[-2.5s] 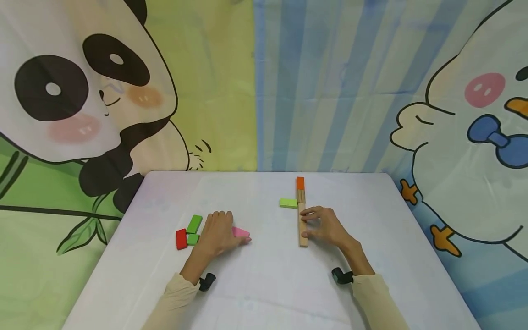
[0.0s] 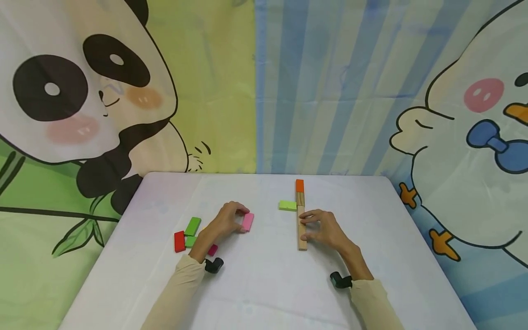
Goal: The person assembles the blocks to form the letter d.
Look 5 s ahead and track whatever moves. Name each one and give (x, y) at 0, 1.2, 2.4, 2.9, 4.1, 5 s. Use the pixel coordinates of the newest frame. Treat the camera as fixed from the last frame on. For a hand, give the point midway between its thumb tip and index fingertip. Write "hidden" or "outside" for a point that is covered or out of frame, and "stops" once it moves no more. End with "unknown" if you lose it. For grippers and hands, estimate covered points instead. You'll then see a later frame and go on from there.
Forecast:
light pink rectangular block: (248, 222) (251, 219) (262, 215) (264, 214) (267, 213) (270, 212)
left hand: (246, 222) (250, 219) (260, 216) (262, 215) (266, 214) (268, 212)

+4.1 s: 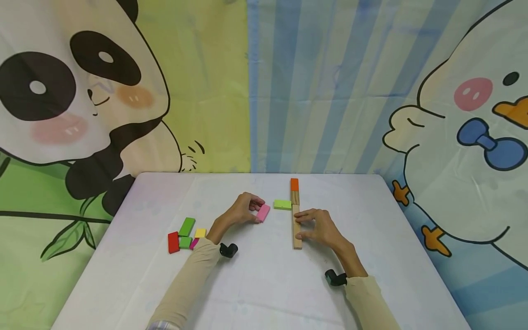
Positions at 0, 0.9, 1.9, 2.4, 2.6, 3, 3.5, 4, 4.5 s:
left hand: (261, 214) (262, 212) (263, 211) (264, 211) (263, 211) (259, 208) (242, 206) (217, 205) (186, 220)

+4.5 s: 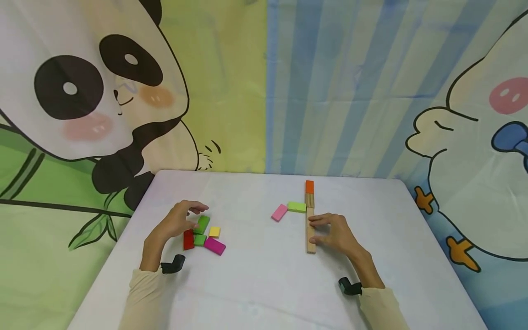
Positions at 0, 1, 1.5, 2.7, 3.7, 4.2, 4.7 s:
green rectangular block: (201, 225) (203, 224) (206, 218) (242, 219) (256, 228) (260, 231) (262, 231)
left hand: (201, 218) (198, 223) (202, 218) (237, 219) (251, 228) (255, 230) (257, 230)

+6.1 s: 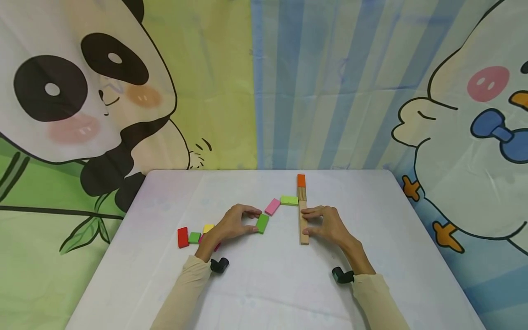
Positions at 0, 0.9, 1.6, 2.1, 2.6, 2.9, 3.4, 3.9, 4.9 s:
left hand: (258, 222) (260, 223) (261, 223) (262, 224) (262, 224) (262, 224) (260, 222) (224, 215) (178, 240)

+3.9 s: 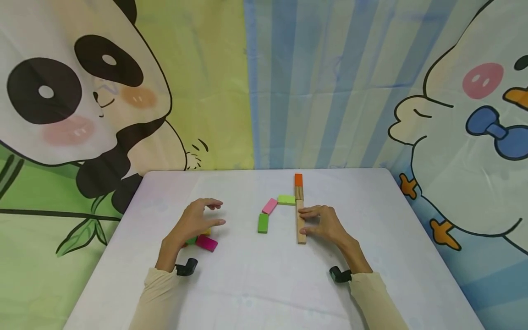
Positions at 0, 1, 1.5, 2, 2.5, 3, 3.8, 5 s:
red rectangular block: (180, 238) (179, 238) (177, 253) (201, 274) (232, 274) (250, 263) (254, 263) (260, 252)
left hand: (220, 215) (175, 240) (173, 257) (197, 280) (228, 282) (247, 268) (251, 268) (258, 259)

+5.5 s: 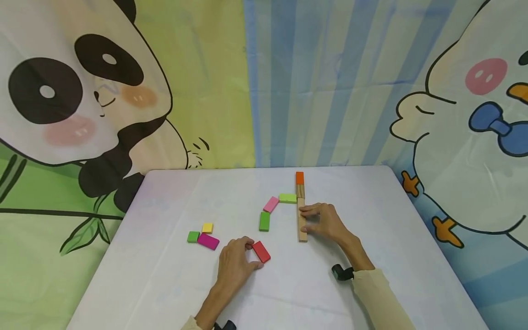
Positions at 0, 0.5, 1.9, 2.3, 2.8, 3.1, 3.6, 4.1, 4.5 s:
red rectangular block: (261, 251) (262, 251) (269, 242) (270, 242) (271, 240) stops
left hand: (257, 255) (258, 257) (265, 248) (267, 246) stops

